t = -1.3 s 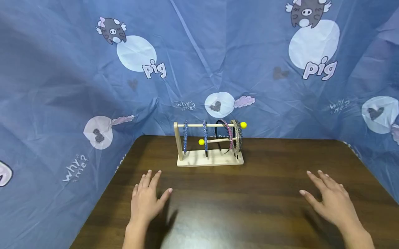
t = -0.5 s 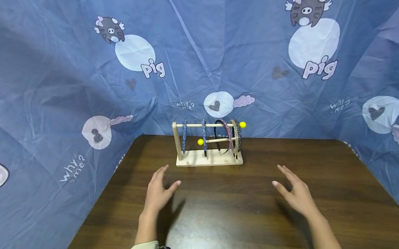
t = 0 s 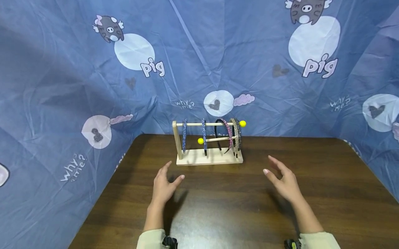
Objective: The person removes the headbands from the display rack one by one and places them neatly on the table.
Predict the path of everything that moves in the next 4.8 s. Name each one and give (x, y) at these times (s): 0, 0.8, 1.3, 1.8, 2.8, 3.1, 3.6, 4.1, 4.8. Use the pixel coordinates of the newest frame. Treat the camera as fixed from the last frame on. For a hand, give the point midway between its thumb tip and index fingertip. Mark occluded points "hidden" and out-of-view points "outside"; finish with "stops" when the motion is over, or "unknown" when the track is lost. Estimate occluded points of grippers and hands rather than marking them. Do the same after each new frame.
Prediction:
black beaded headband: (239, 134) (239, 134) (239, 134) (239, 134) (240, 134) (240, 133) (241, 131) (242, 125) (242, 121)
left hand: (177, 166) (178, 156) (181, 149) (181, 150) (185, 157) stops
right hand: (261, 161) (251, 151) (247, 143) (242, 137) (238, 140) (238, 141) (239, 139) (240, 137) (241, 132)

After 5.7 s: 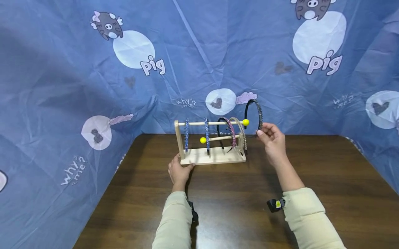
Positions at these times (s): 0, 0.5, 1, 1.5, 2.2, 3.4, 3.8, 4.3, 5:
black beaded headband: (255, 114) (263, 116) (270, 124) (273, 133) (268, 142) (265, 151) (265, 152) (260, 155) (260, 155)
right hand: (254, 129) (260, 130) (262, 136) (263, 141) (256, 150) (251, 158) (251, 156) (250, 143) (241, 130)

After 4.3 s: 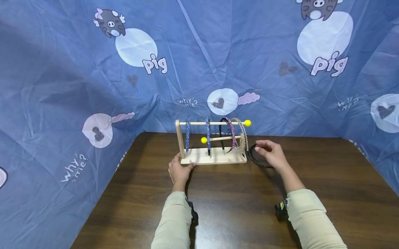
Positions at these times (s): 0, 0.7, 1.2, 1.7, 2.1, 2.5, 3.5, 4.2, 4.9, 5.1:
gold braided headband: (245, 134) (245, 134) (245, 133) (245, 133) (245, 130) (245, 124) (250, 116) (264, 116) (282, 125) (286, 127)
right hand: (252, 144) (243, 131) (240, 131) (241, 131) (244, 130) (245, 127) (249, 124) (260, 127) (272, 136) (275, 137)

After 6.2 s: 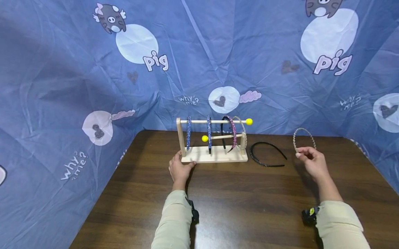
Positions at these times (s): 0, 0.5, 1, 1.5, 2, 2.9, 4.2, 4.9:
gold braided headband: (303, 140) (307, 146) (308, 153) (306, 157) stops
right hand: (291, 151) (294, 155) (293, 157) (290, 161) (291, 157) (270, 140) (241, 139) (235, 141)

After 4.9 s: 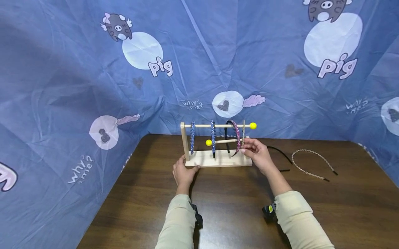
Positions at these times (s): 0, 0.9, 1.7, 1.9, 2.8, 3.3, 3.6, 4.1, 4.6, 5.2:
gold braided headband: (244, 135) (251, 130) (267, 129) (269, 129) (293, 126) (315, 134) (326, 139) (344, 146) (359, 155) (366, 164)
right hand: (239, 144) (248, 138) (268, 137) (272, 137) (290, 135) (307, 140) (315, 143) (328, 150) (337, 158) (342, 166)

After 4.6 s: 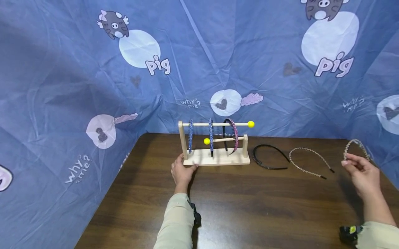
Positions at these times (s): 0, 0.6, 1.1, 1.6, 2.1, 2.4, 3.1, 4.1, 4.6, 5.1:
gold braided headband: (355, 153) (362, 162) (358, 166) (354, 170) (353, 172) stops
right hand: (334, 156) (338, 164) (334, 168) (330, 170) (331, 166) (325, 163) (296, 155) (259, 154) (244, 151) (236, 147)

